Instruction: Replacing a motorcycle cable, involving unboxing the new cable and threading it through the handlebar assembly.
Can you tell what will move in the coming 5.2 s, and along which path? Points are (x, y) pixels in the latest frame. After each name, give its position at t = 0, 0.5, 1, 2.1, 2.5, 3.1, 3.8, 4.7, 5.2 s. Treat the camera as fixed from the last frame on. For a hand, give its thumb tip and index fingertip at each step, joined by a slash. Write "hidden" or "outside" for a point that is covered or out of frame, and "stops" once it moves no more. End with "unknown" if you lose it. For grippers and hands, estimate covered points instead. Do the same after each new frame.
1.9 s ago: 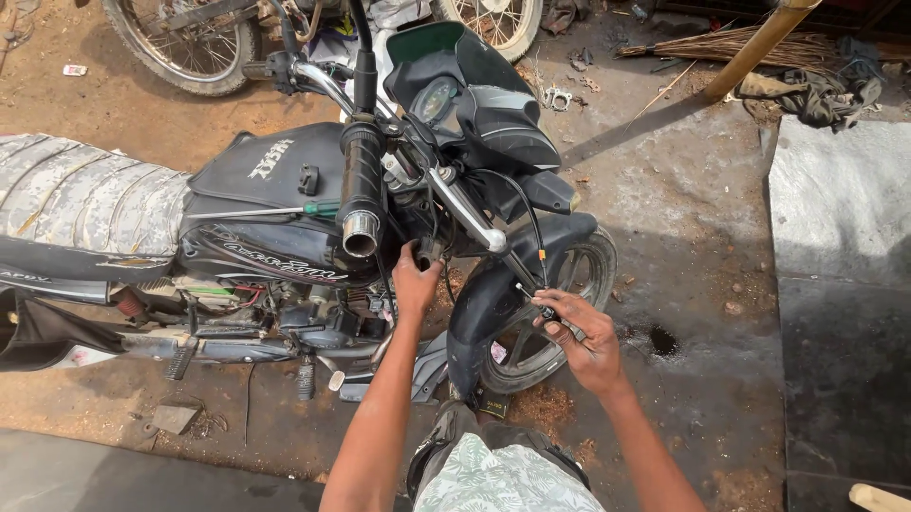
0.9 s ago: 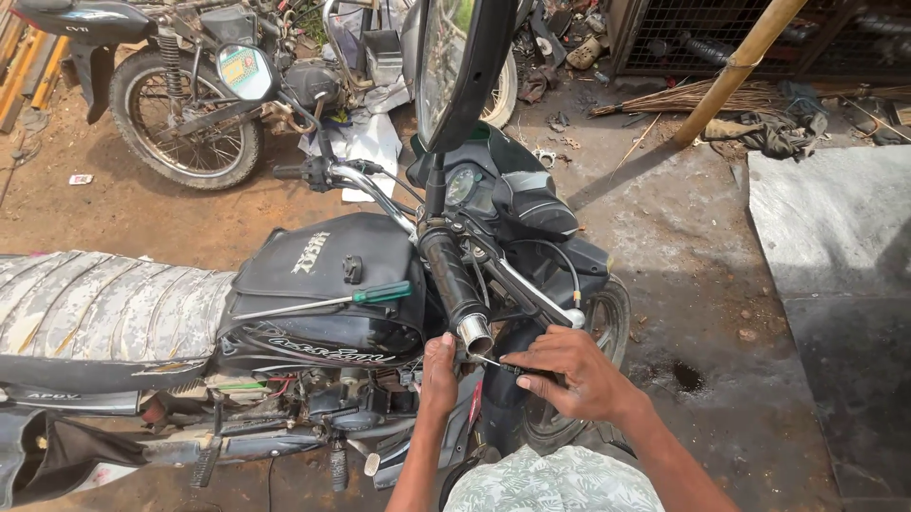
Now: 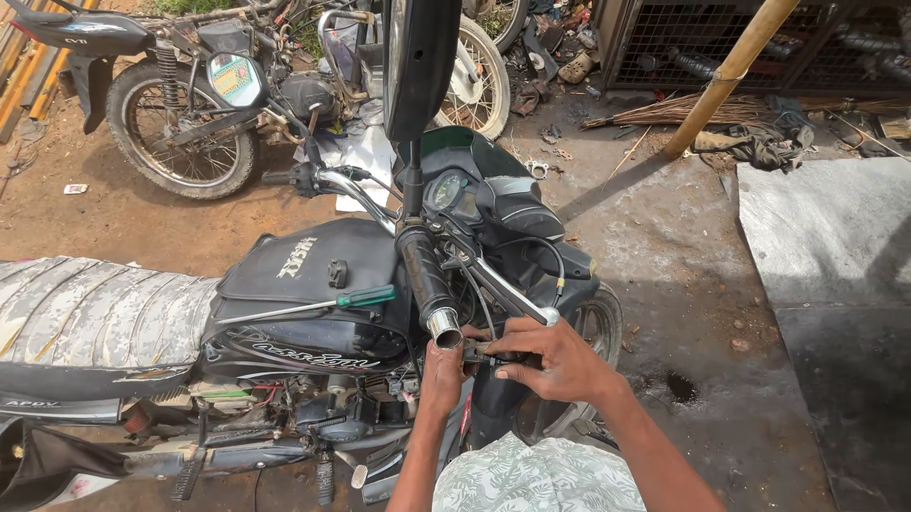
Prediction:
black control cable with metal elbow: (559, 289) (565, 286) (553, 298) (563, 306) (567, 314) (565, 316) (567, 311) (563, 315) (553, 318)
left hand: (460, 336)/(484, 340) (477, 342)/(473, 314) (506, 370)/(492, 341) (451, 385)/(461, 403) (517, 416)/(499, 396) (499, 397)/(484, 373) (508, 385)/(501, 377) (504, 384)/(492, 380) (495, 382)/(491, 387)
right hand: (502, 382)/(489, 351) (513, 364)/(508, 343) (518, 356)/(508, 340) (586, 354)/(565, 343) (547, 420)/(537, 380) (521, 408)/(523, 397) (519, 398)/(517, 386) (513, 393)/(519, 381) (511, 391)/(515, 384)

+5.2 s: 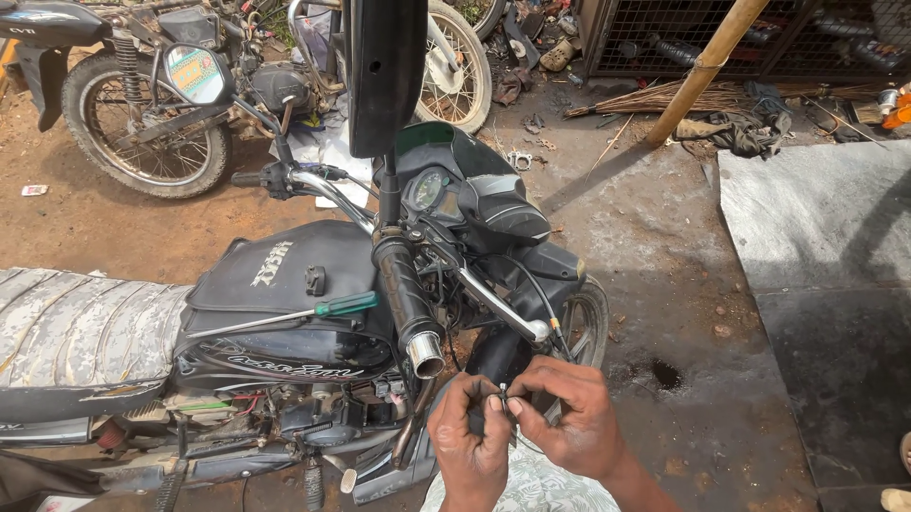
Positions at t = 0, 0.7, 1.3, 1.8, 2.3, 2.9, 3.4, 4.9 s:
black control cable with metal elbow: (555, 324) (567, 314) (568, 317) (564, 321) (554, 325) (558, 329) (569, 310) (574, 306)
left hand: (497, 392)/(492, 397) (511, 396)/(499, 390) (509, 398)/(501, 388) (484, 404)/(489, 384) (492, 399)/(488, 390) (506, 402)/(502, 400) (504, 408)/(499, 390) (516, 405)/(506, 396)

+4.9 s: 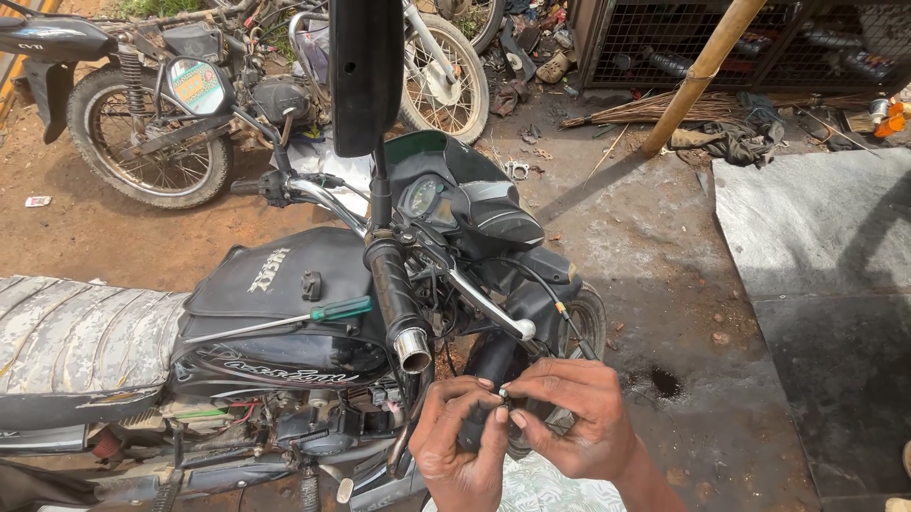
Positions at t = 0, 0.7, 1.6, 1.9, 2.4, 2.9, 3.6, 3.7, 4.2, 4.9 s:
black control cable with metal elbow: (561, 309) (552, 319) (560, 311) (557, 316) (560, 308) (552, 310) (549, 308) stops
left hand: (505, 407)/(495, 397) (502, 396)/(498, 394) (495, 385)/(485, 376) (485, 382)/(480, 381) (473, 396)/(484, 400) (484, 381)/(478, 381) (486, 393)/(477, 383) (485, 393)/(476, 387) (493, 393)/(483, 389) (495, 388)/(477, 380)
right hand: (517, 411)/(513, 388) (520, 391)/(516, 387) (502, 388)/(504, 375) (505, 389)/(502, 383) (520, 363)/(518, 363) (495, 397)/(499, 382) (499, 392)/(494, 381) (499, 392)/(496, 379) (502, 390)/(506, 397) (485, 401)/(493, 392)

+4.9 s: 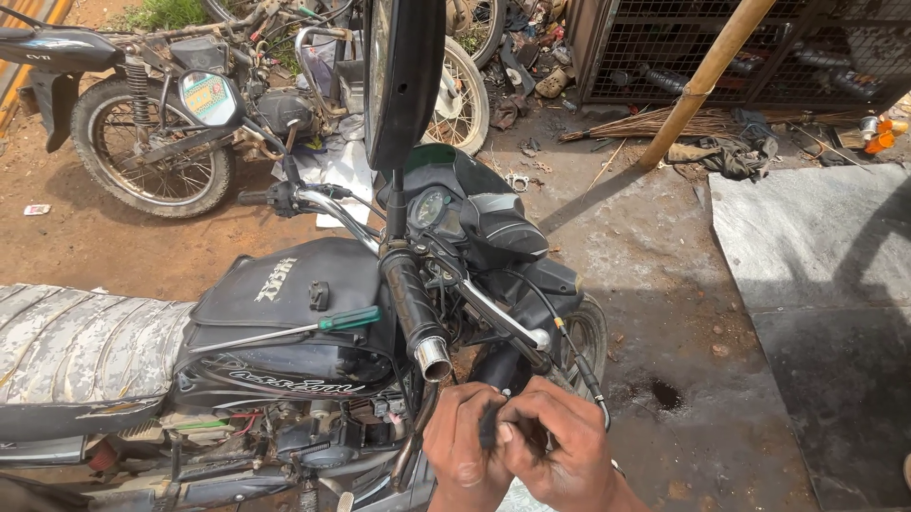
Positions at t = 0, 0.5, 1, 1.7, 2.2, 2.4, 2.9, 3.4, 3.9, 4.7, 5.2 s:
black control cable with metal elbow: (559, 326) (564, 330) (575, 316) (582, 320) (582, 315) (581, 315) (579, 317) (567, 322) (572, 318) (582, 315) (575, 311)
left hand: (512, 405)/(494, 397) (504, 400)/(490, 398) (508, 410)/(498, 398) (519, 406)/(510, 394) (518, 398)/(507, 388) (514, 388)/(505, 375) (527, 387)/(512, 381) (488, 400)/(479, 393) (521, 408)/(513, 393) (526, 405)/(519, 390) (520, 400)/(509, 385)
right hand: (503, 418)/(510, 409) (512, 411)/(508, 396) (517, 416)/(518, 403) (531, 406)/(533, 391) (529, 412)/(535, 398) (523, 402)/(526, 385) (532, 397)/(535, 388) (536, 392)/(534, 398) (533, 402)/(536, 396) (542, 400)/(545, 388) (533, 400)/(538, 390)

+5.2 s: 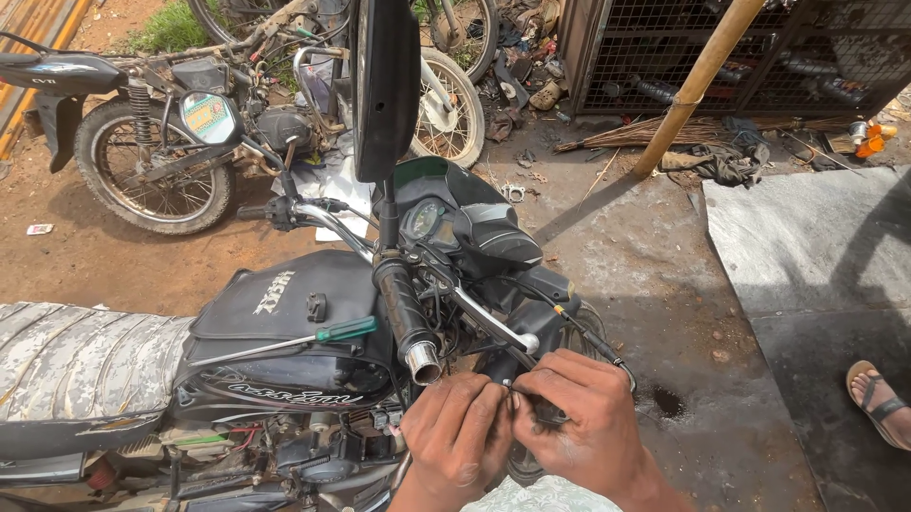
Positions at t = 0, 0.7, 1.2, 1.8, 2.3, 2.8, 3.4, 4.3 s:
left hand: (507, 399)/(494, 384) (505, 392)/(499, 381) (511, 409)/(496, 404) (503, 405)/(494, 390) (501, 415)/(499, 401) (503, 414)/(504, 409) stops
right hand: (519, 398)/(523, 388) (519, 401)/(513, 393) (528, 414)/(522, 420) (514, 402)/(518, 392) (514, 411)/(520, 403) (529, 418)/(528, 418) (522, 402)/(516, 394) (528, 415)/(530, 404)

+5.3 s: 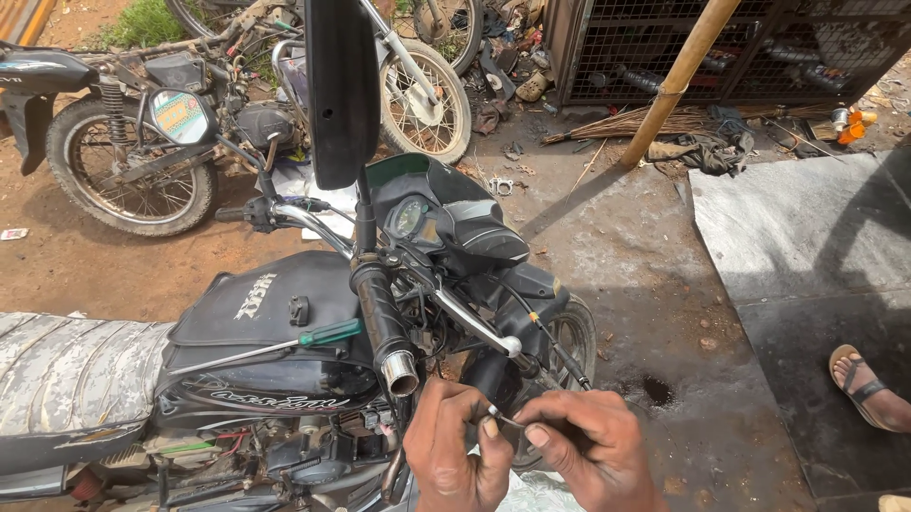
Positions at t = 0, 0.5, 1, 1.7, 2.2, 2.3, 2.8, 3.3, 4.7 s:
black control cable with metal elbow: (535, 319) (532, 328) (544, 320) (551, 311) (562, 305) (561, 304) (561, 299) (557, 285) (554, 282)
left hand: (495, 410)/(483, 407) (490, 404)/(485, 411) (478, 396)/(468, 385) (530, 415)/(526, 406) (526, 411)/(524, 420) (526, 409)/(525, 418) (526, 425)/(527, 410) (529, 426)/(535, 415) (537, 425)/(533, 406)
right hand: (529, 432)/(527, 419) (536, 454)/(529, 436) (557, 402)/(544, 394) (533, 433)/(539, 404) (528, 425)/(539, 410) (529, 425)/(542, 412) (535, 424)/(544, 414) (542, 425)/(551, 416) (546, 429)/(556, 406)

